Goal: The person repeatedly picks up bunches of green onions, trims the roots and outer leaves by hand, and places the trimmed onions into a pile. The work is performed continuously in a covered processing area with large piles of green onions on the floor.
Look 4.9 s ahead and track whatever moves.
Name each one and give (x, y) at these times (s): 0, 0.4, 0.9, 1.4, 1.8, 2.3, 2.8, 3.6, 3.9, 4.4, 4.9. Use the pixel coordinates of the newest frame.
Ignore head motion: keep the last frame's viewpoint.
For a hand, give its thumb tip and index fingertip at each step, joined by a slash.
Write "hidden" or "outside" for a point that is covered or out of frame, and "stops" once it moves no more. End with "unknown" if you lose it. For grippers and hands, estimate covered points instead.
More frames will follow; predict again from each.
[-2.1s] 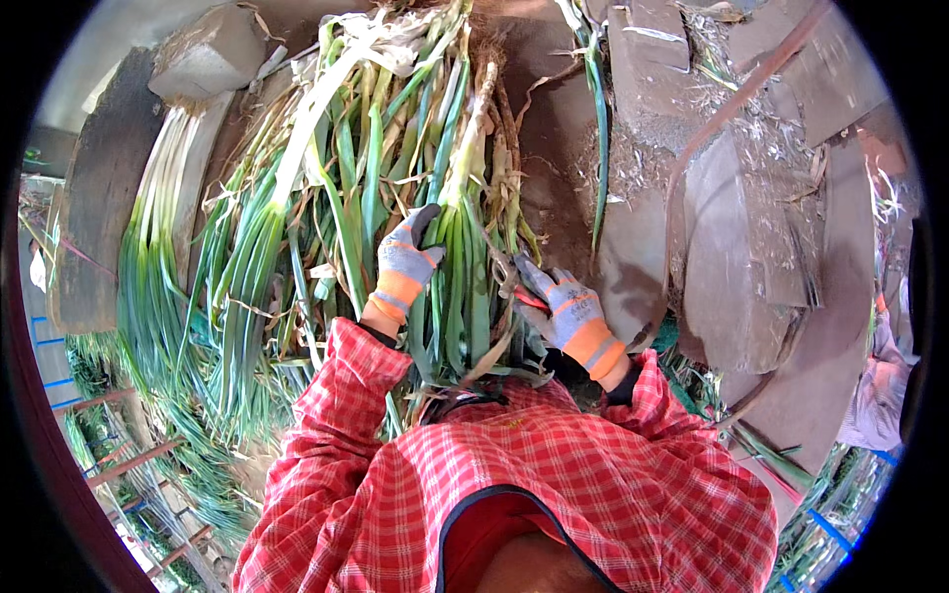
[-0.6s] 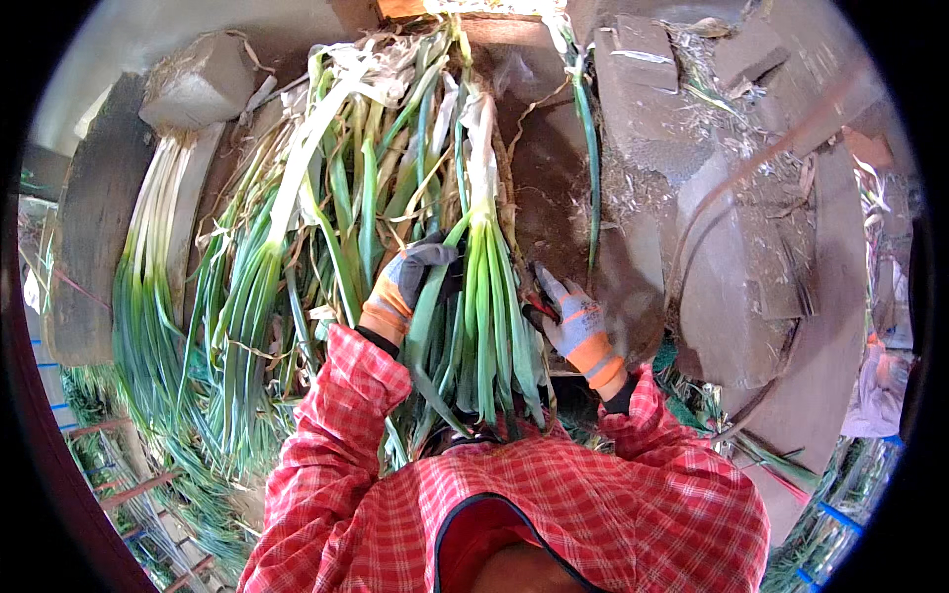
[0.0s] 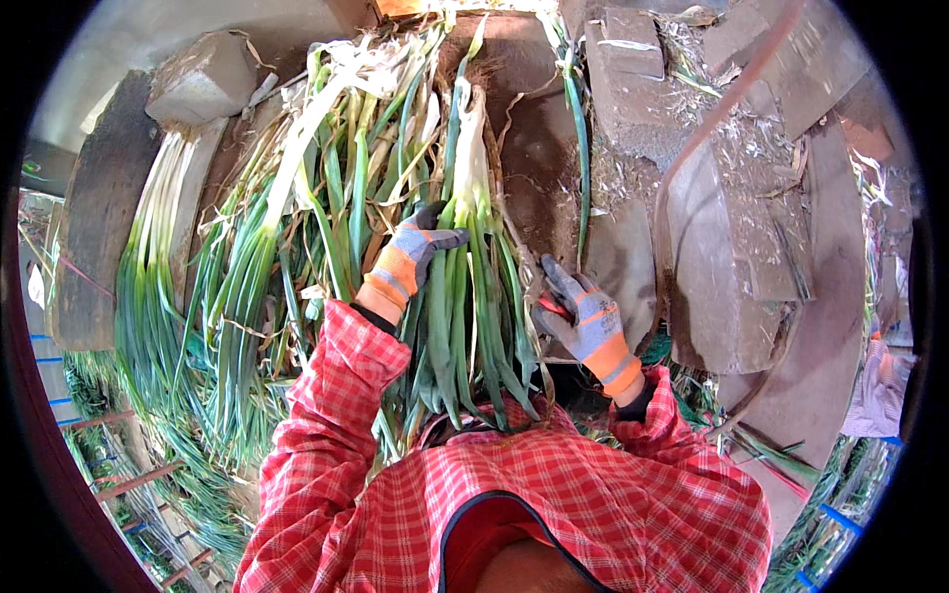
red-handled air nozzle: (546, 304) (557, 304) (565, 289) (544, 354) (543, 341) (507, 195) (522, 192) hidden hidden (548, 208) (548, 208)
green onion with fanned leaves: (470, 208) (289, 174) (294, 183) (294, 183) (294, 183) (294, 183) (294, 183) (294, 183) (323, 174) (400, 239) (434, 238)
slender green onion: hidden hidden (489, 228) (492, 255) (489, 266) (497, 253) (506, 256) (578, 221) (490, 207) (428, 241) (461, 234)
long dry onion leaf: hidden hidden hidden hidden hidden hidden hidden (402, 222) (371, 230) (422, 228) (406, 385)
reddish air hose: (704, 130) (720, 150) (710, 160) (705, 181) (704, 170) (662, 62) (679, 60) (666, 57) stops
left hand: (462, 233)/(458, 207) (248, 226)/(265, 180) (521, 286)/(519, 263) (476, 337)/(492, 302) (468, 333)/(471, 310) (505, 339)/(494, 288) (509, 313)/(493, 278) (337, 214)/(322, 186) (324, 199)/(314, 177) (385, 236)/(383, 233) (281, 270)/(271, 231)
right hand: (540, 313)/(550, 262) (557, 314)/(560, 271) (557, 304)/(567, 264) (553, 366)/(547, 325) (545, 351)/(544, 314) (512, 208)/(515, 182) (525, 209)/(522, 173) (560, 164)/(541, 172) (468, 153)/(456, 155) (417, 186)/(407, 189) (441, 172)/(432, 172)

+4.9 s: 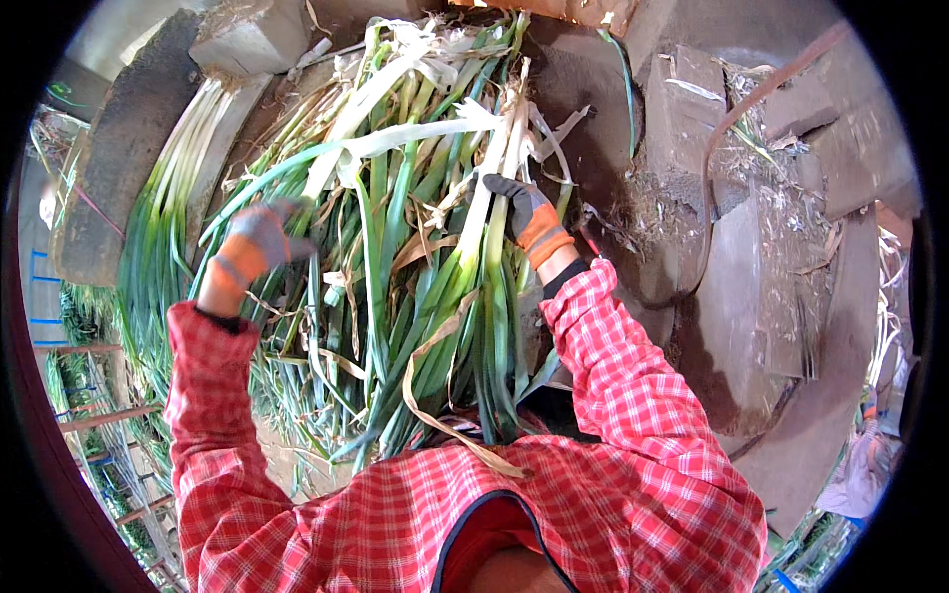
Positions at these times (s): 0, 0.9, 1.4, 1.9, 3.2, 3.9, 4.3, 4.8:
green onion with fanned leaves: (469, 245) (473, 266) (488, 282) (506, 288) (467, 254) (397, 239) (339, 320) (137, 308)
slender green onion: (495, 245) (499, 266) (516, 275) (536, 280) (548, 265) (413, 245) (355, 328) (150, 309)
bunch of onion skins and outer leaves: hidden hidden hidden hidden hidden (555, 139) (547, 103) (624, 169)
left hand: (307, 249)/(303, 206) (469, 214)/(477, 219) (481, 225)/(494, 223) (506, 254)/(509, 241) (494, 166)/(503, 178) (427, 241)/(442, 234) (350, 357)/(364, 331) (148, 323)/(144, 307)
right hand: (490, 180)/(479, 176) (496, 195)/(490, 192) (510, 208)/(500, 201) (523, 208)/(516, 209) (525, 195)/(529, 189) (562, 120)/(516, 93) (503, 124)/(507, 122) (639, 158)/(641, 151)

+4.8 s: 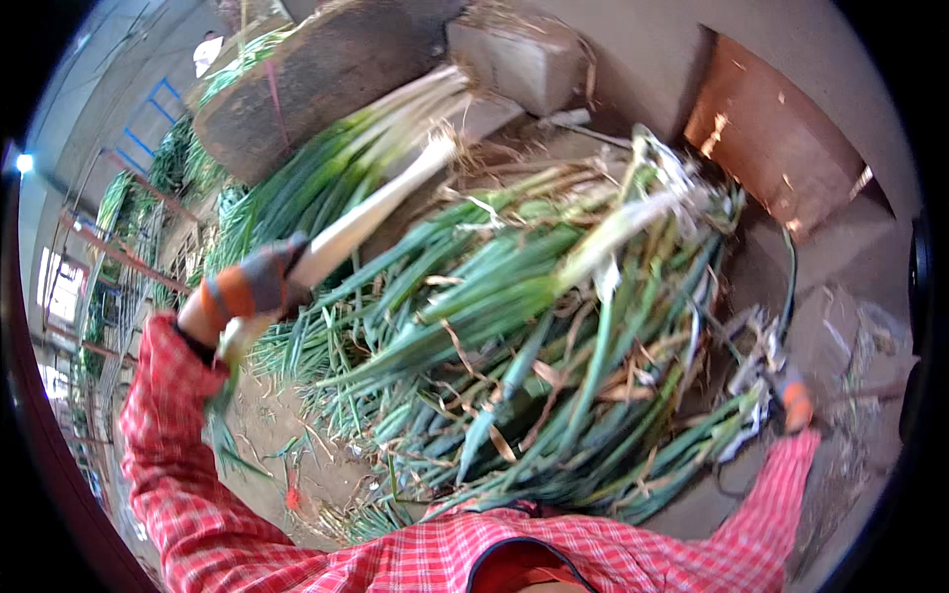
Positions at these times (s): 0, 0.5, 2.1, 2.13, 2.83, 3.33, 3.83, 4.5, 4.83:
green onion with fanned leaves: (304, 267) (373, 120) hidden hidden hidden hidden hidden hidden hidden
slender green onion: (313, 274) (384, 127) hidden hidden hidden hidden hidden hidden hidden
thick green onion with loose skin: (586, 259) (586, 259) (471, 459) (469, 456) (353, 138) hidden hidden hidden hidden
bunch of onion skins and outer leaves: (756, 371) (742, 337) (754, 353) (752, 356) (751, 367) (751, 367) hidden hidden hidden
left hand: (313, 294)/(313, 271) (495, 141)/(498, 114) (392, 529)/(408, 487) (390, 528)/(406, 485) (311, 160)/(304, 124) (293, 441)/(285, 436) (308, 267)/(303, 279) (252, 363)/(261, 369) (347, 510)/(354, 518)
right hand: (771, 368)/(774, 361) (673, 296)/(673, 292) (785, 317)/(793, 319) (771, 319)/(778, 316) (696, 418)/(722, 401) (677, 472)/(701, 449) (547, 320)/(552, 288) (377, 386)/(359, 366) (395, 406)/(379, 387)

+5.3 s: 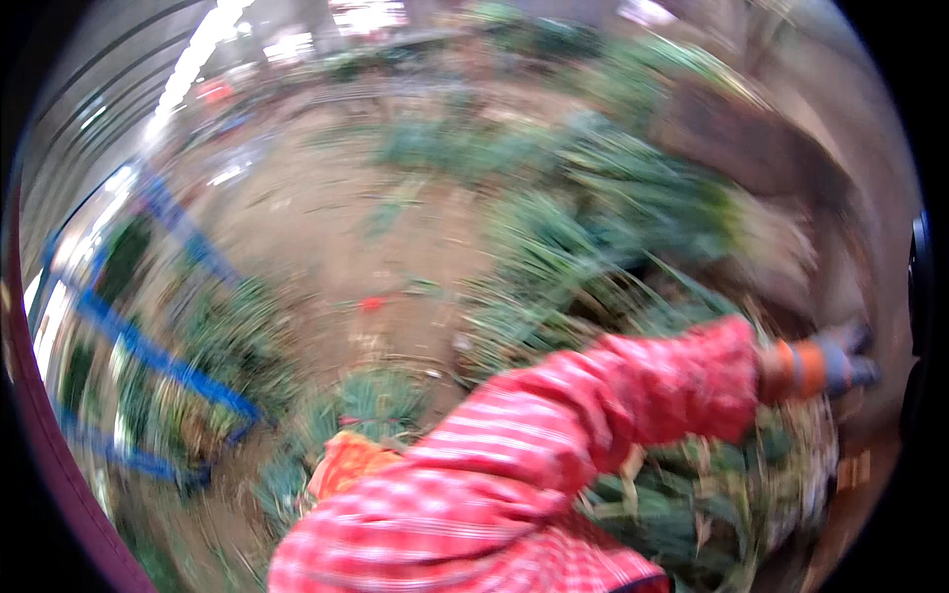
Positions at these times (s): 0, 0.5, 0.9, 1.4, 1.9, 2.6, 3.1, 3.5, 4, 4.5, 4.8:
red-handled air nozzle: hidden hidden hidden hidden hidden (680, 591) outside outside (647, 581) outside outside
bunch of onion skins and outer leaves: hidden outside (735, 592) (749, 580) (762, 568) (801, 571) (801, 571) (811, 573) (807, 574) hidden hidden
left hand: (851, 397)/(859, 363) (563, 574)/(566, 581) (581, 547)/(590, 550) (592, 532)/(605, 530) (584, 529)/(607, 522) (715, 527)/(753, 511) (709, 568)/(723, 564) unknown
right hand: (714, 482)/(724, 475) outside (661, 450)/(667, 438) (675, 403)/(679, 393) (768, 570)/(768, 575) outside outside outside (634, 588)/(680, 588) outside outside

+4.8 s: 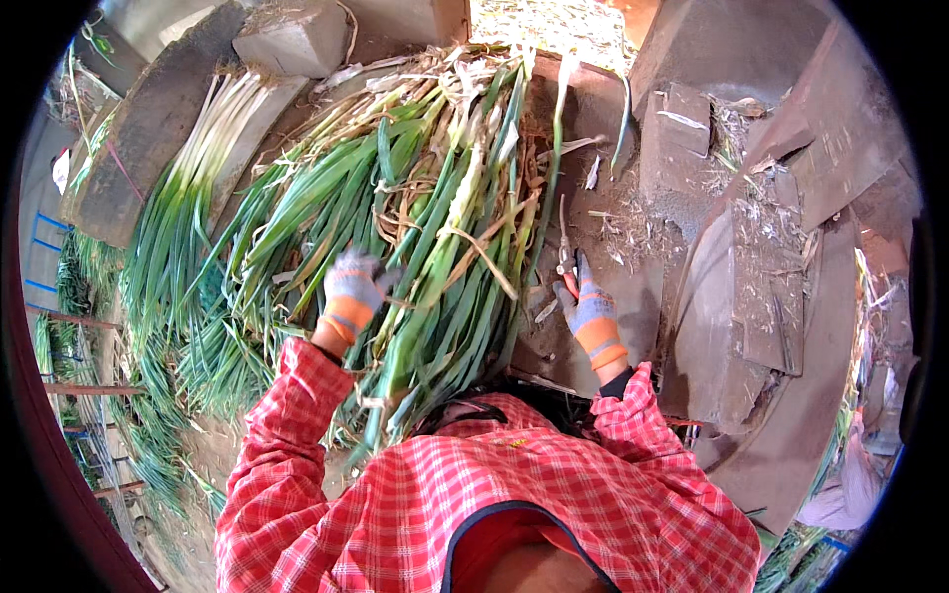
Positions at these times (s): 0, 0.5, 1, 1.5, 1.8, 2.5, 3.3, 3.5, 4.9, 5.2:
red-handled air nozzle: (568, 277) (570, 284) (575, 297) (516, 320) (510, 325) (563, 195) (512, 331) (512, 324) (578, 247) (578, 247)
green onion with curved white stalk: (452, 230) (445, 203) (485, 207) (495, 220) (497, 222) (508, 205) (497, 221) (498, 219) (468, 210) (428, 220)
reddish air hose: (719, 200) (720, 181) (712, 202) (698, 198) (705, 203) (723, 171) (712, 213) (713, 211) (739, 121) (739, 121)
left hand: (411, 285)/(389, 281) (452, 235)/(436, 233) (454, 261)/(441, 228) (446, 273)/(437, 265) (447, 274)/(441, 267) (447, 282)/(442, 269) (470, 248)/(460, 239) (469, 248)/(461, 237) (454, 270)/(450, 266) (396, 302)/(399, 305)
right hand: (557, 292)/(578, 254) (564, 296)/(587, 255) (564, 308)/(590, 265) (508, 327)/(531, 286) (502, 331)/(524, 291) (551, 199)/(575, 197) (510, 348)/(528, 300) (509, 339)/(528, 293) (501, 162)/(480, 155) (585, 81)/(553, 76)

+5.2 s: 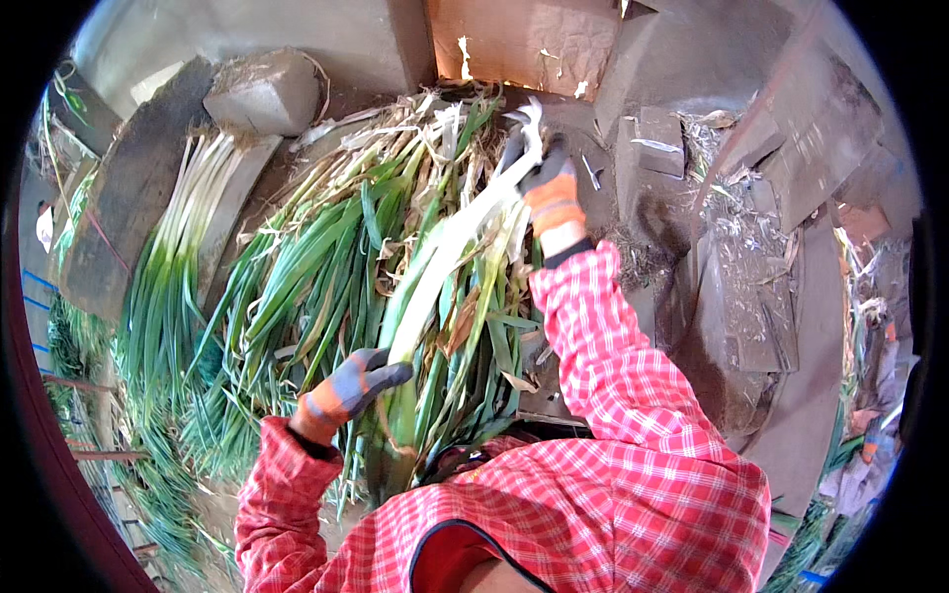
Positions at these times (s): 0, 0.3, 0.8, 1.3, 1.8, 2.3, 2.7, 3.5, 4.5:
green onion with curved white stalk: (426, 289) (377, 354) (357, 351) (431, 209) (438, 173) (514, 170) (449, 183) (477, 195) (188, 210)
left hand: (406, 374)/(407, 373) (339, 430)/(343, 414) (317, 405)/(325, 389) (341, 399)/(341, 374) (366, 264)/(343, 251) (258, 431)/(254, 425) (355, 285)/(344, 277) (266, 380)/(209, 340) (176, 224)/(162, 200)
right hand: (563, 126)/(531, 123) (582, 85)/(573, 99) (526, 154)/(545, 143) (443, 77)/(411, 97) (473, 38)/(434, 58) (593, 64)/(557, 68) (539, 70)/(473, 64) (562, 81)/(509, 78) (585, 328)/(592, 316)

